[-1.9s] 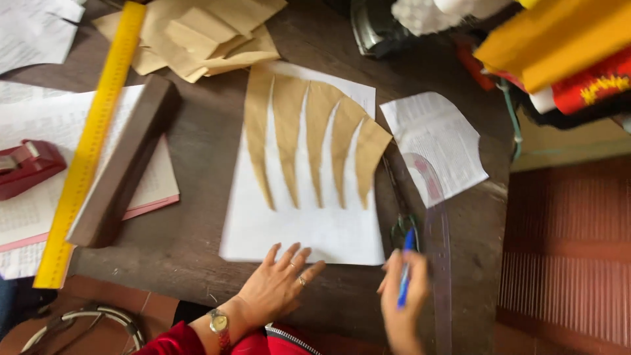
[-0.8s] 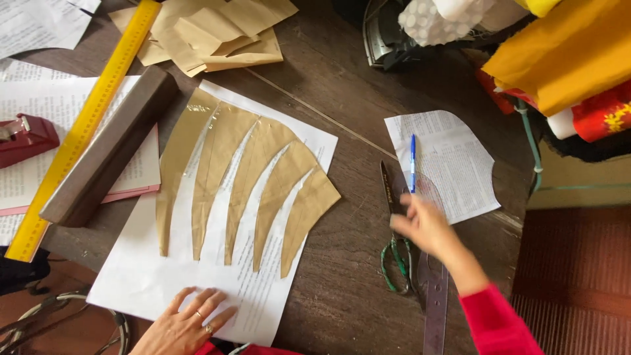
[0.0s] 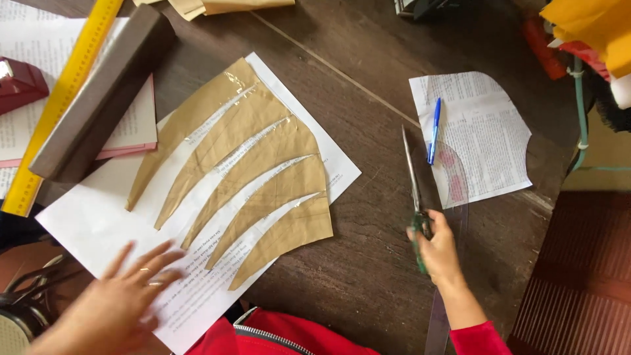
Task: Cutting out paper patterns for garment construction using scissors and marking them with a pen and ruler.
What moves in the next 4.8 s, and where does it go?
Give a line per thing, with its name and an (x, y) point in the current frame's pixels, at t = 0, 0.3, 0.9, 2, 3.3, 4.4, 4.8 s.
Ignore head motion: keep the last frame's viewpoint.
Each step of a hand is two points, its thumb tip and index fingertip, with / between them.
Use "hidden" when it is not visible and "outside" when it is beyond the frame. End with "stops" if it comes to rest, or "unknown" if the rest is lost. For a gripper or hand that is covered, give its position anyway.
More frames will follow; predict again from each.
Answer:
green-handled scissors: (417, 205) (385, 229) (382, 250) (348, 226) (349, 214) (349, 200) (350, 202)
left hand: (160, 319)/(186, 277) (202, 306)/(224, 280) (201, 324)/(215, 274) (300, 159)/(307, 128) (296, 156)/(304, 130) (296, 157)/(300, 126) (295, 157)/(299, 127)
right hand: (407, 230)/(418, 213) (376, 246)/(375, 255) (395, 254)/(369, 268) (352, 232)/(337, 243) (347, 221)/(345, 240) (348, 202)/(348, 225) (349, 202)/(347, 225)

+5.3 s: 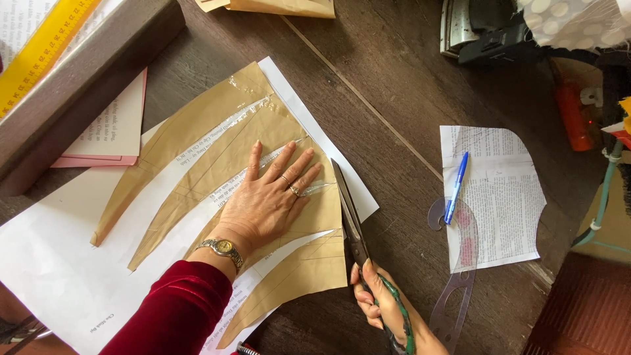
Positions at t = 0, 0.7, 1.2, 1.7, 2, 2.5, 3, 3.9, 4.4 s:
green-handled scissors: (364, 257) (367, 254) (372, 248) (378, 236) (385, 253) (374, 235) (374, 230) (378, 226) (376, 212)
right hand: (366, 259)/(353, 284) (370, 258)/(361, 282) (368, 250)/(371, 277) (379, 245)/(382, 267) (390, 261)/(385, 283) (369, 243)/(368, 258) (372, 239)/(376, 259) (373, 235)/(384, 255) (377, 218)/(378, 239)

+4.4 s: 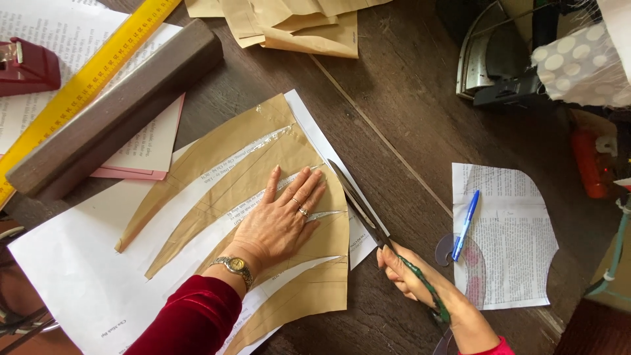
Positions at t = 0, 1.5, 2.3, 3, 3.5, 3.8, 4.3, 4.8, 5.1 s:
green-handled scissors: (385, 242) (370, 217) (366, 214) (351, 192) (348, 185) (349, 187) (345, 183) (417, 197) (429, 266)
white paper offcut strip: hidden hidden hidden hidden hidden hidden hidden (407, 182) (437, 202)
left hand: (321, 224)/(325, 184) (318, 220)/(320, 175) (292, 161)/(293, 121) (292, 159)/(287, 116) (290, 159)/(286, 116) (291, 160)/(286, 121) (290, 159)/(285, 119) (291, 161)/(286, 119) (286, 157)/(279, 113)
right hand: (385, 248)/(384, 269) (366, 224)/(370, 244) (357, 219)/(372, 241) (344, 197)/(355, 218) (338, 190)/(341, 210) (341, 187)/(342, 201) (337, 181)/(344, 198) (401, 194)/(412, 207) (411, 273)/(421, 284)

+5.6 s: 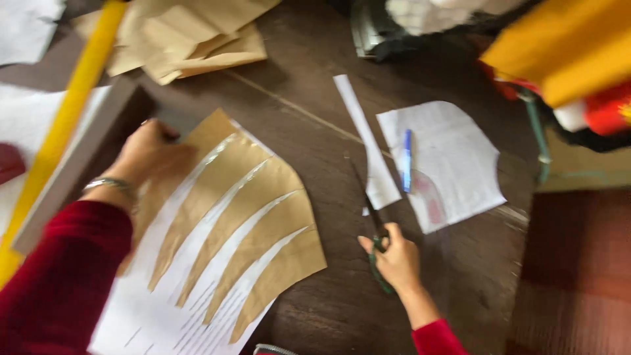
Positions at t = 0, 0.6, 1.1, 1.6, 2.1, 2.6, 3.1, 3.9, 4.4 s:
green-handled scissors: (376, 225) (379, 214) (377, 214) (380, 215) (384, 215) (382, 214) (375, 216) stops
slashed brown pattern taped on white sheet: (202, 239) (225, 224) (233, 235) (241, 241) (219, 168) (272, 208) (264, 217) (252, 214) (253, 207)
left hand: (190, 147)/(174, 138) (206, 147)/(184, 141) (206, 166)/(192, 165) (213, 186)/(200, 179) (162, 202)/(160, 211) (219, 264)/(221, 259) (156, 232)/(143, 228) (126, 214)/(140, 213) (137, 212)/(134, 206)
right hand: (361, 241)/(383, 229) (364, 233)/(384, 223) (362, 233)/(379, 225) (363, 231)/(382, 225) (368, 231)/(382, 229) (369, 230)/(380, 232) (365, 235)/(379, 225) (369, 234)/(386, 231) (370, 232)/(386, 222)

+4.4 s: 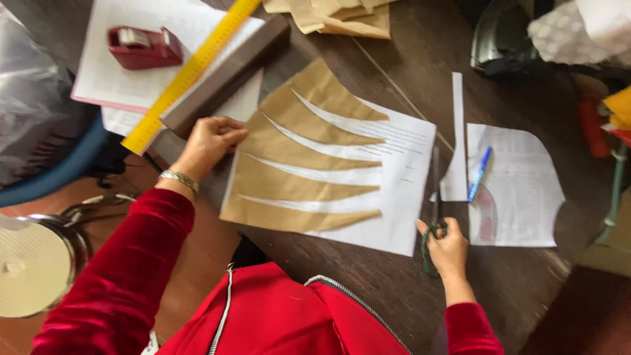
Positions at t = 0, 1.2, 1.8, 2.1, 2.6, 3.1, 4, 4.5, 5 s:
green-handled scissors: (436, 209) (450, 218) (452, 213) (452, 213) (452, 213) (451, 222) (449, 241) (436, 253) (429, 249)
slashed brown pattern taped on white sheet: (333, 165) (343, 164) (352, 157) (356, 156) (352, 152) (309, 105) (322, 108) (325, 101) (325, 108)
left hand: (247, 132)/(244, 127) (263, 125)/(271, 103) (276, 116)/(266, 89) (284, 121)/(295, 105) (274, 116)/(289, 99) (283, 209)/(269, 169) (383, 162)/(405, 156) (381, 189)/(404, 190) (385, 195)/(397, 193)
right hand: (421, 227)/(438, 224) (437, 241)/(463, 229) (437, 231)/(441, 221) (345, 240)/(346, 218) (395, 236)/(398, 220) (440, 244)/(460, 221) (431, 251)/(430, 247) (426, 263)/(414, 272) (420, 259)/(408, 269)

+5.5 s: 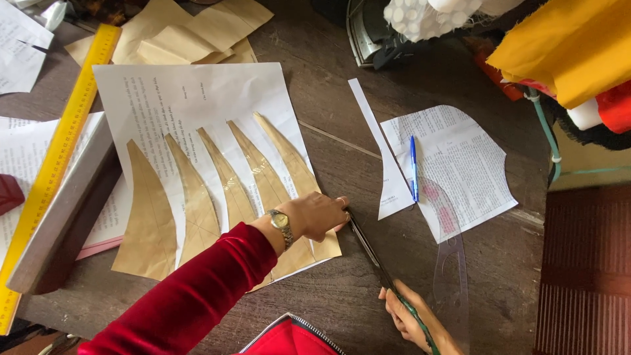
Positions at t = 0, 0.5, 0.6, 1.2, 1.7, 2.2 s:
green-handled scissors: (384, 276) (367, 274) (366, 275) (359, 307) (353, 289) (344, 271)
left hand: (321, 233)/(330, 224) (318, 235)/(320, 233) (316, 235)/(319, 233) (319, 233)/(318, 234) (315, 236)/(311, 240) (315, 242)/(310, 246)
right hand: (386, 289)/(380, 303) (373, 290)/(360, 297) (372, 292)/(359, 296) (363, 327)/(349, 327) (356, 299)/(347, 319) (346, 273)/(344, 297)

